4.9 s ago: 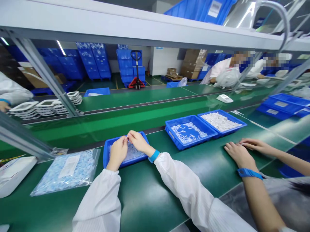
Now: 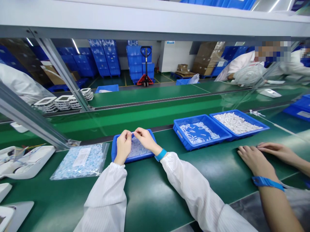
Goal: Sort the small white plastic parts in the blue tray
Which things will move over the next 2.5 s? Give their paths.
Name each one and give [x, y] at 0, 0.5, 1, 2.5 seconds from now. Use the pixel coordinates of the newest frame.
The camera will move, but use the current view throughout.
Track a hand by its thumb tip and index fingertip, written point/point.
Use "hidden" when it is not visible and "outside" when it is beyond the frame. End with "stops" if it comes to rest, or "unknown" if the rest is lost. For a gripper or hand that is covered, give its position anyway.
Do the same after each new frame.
small white plastic part: [132, 133] [133, 134] [133, 134] [173, 128]
left hand: [130, 132]/[132, 137] [132, 135]/[134, 139] [131, 133]/[134, 136] [129, 131]/[128, 127]
right hand: [134, 132]/[135, 136] [135, 135]/[138, 140] [135, 134]/[136, 138] [171, 129]/[170, 130]

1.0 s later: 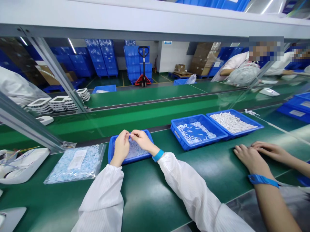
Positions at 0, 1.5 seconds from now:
small white plastic part: [130, 135] [170, 128]
left hand: [128, 134]/[130, 137] [125, 132]/[124, 128]
right hand: [131, 135]/[133, 139] [168, 130]/[167, 131]

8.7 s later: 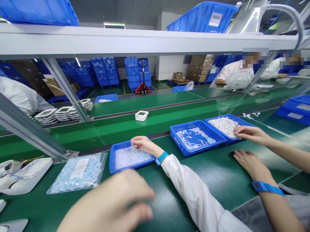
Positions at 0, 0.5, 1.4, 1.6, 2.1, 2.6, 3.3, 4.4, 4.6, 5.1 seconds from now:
left hand: [142, 200]/[148, 190] [134, 141]/[135, 140] [131, 142]/[133, 142] [132, 142]/[133, 142] [131, 141]/[134, 142] [132, 143]/[135, 144] [131, 143]/[133, 146] [130, 141]/[133, 141] [130, 141]/[133, 143] [131, 143]/[134, 145]

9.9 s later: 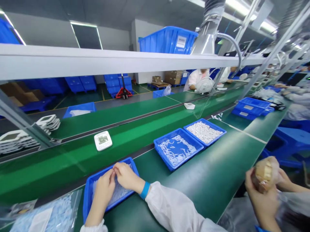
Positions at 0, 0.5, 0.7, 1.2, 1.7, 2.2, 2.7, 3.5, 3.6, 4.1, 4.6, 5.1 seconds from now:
small white plastic part: [113, 168] [117, 166] [150, 150] [164, 161] hidden hidden hidden hidden hidden hidden hidden hidden
small white plastic part: hidden hidden hidden hidden hidden [103, 197] [107, 199] [110, 198] [110, 197] [110, 194] [110, 193] [112, 197]
left hand: [114, 173]/[117, 175] [118, 176]/[120, 170] [119, 184]/[122, 181] [108, 206]/[115, 195] [99, 213]/[105, 199] [100, 207]/[106, 203] [105, 197]/[105, 196] [110, 200]/[110, 198] [110, 200]/[110, 196] [107, 199]/[110, 195] [108, 198]/[109, 195] [109, 200]/[111, 201]
right hand: [117, 169]/[113, 172] [120, 166]/[116, 166] [151, 156]/[145, 152] [166, 165]/[162, 162] unknown

